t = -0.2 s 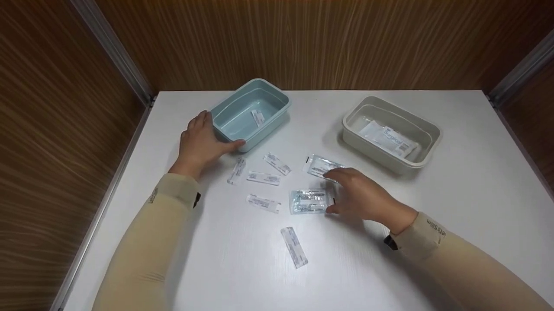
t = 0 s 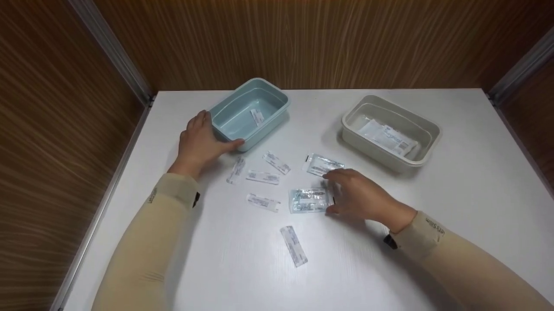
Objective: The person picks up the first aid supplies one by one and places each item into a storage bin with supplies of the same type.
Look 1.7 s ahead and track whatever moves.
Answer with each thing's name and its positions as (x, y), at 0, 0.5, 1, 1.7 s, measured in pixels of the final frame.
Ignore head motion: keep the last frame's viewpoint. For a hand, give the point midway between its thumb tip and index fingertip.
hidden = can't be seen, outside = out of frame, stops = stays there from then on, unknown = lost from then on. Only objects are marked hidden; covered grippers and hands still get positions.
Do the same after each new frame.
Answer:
clear plastic swab packet: (309, 200) (310, 200) (316, 204) (340, 199)
right hand: (331, 193) (332, 200) (338, 203) (358, 200)

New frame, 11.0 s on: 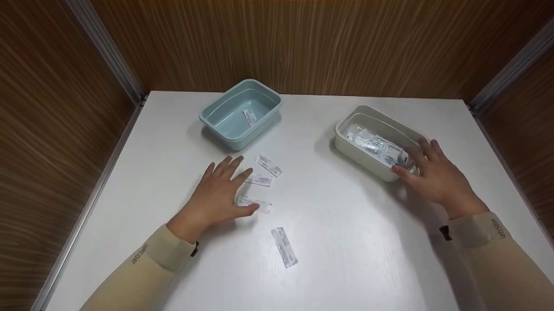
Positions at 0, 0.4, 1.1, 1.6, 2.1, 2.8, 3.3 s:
white wrapped adhesive bandage: (255, 204) (255, 205) (255, 209) (252, 208) (251, 202) (239, 158) (228, 108)

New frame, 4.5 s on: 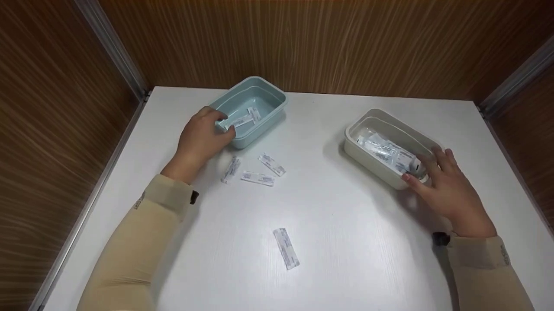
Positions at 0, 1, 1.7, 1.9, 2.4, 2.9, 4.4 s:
white wrapped adhesive bandage: (231, 170) (231, 170) (231, 170) (231, 170) (233, 170) (230, 170) (231, 105)

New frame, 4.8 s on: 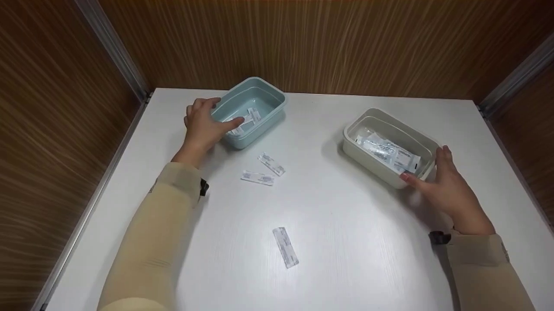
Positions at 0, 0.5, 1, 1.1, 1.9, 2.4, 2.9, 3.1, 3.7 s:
white wrapped adhesive bandage: (257, 178) (257, 178) (257, 178) (257, 178) (259, 179) (256, 177) (257, 159) (257, 146) (241, 113)

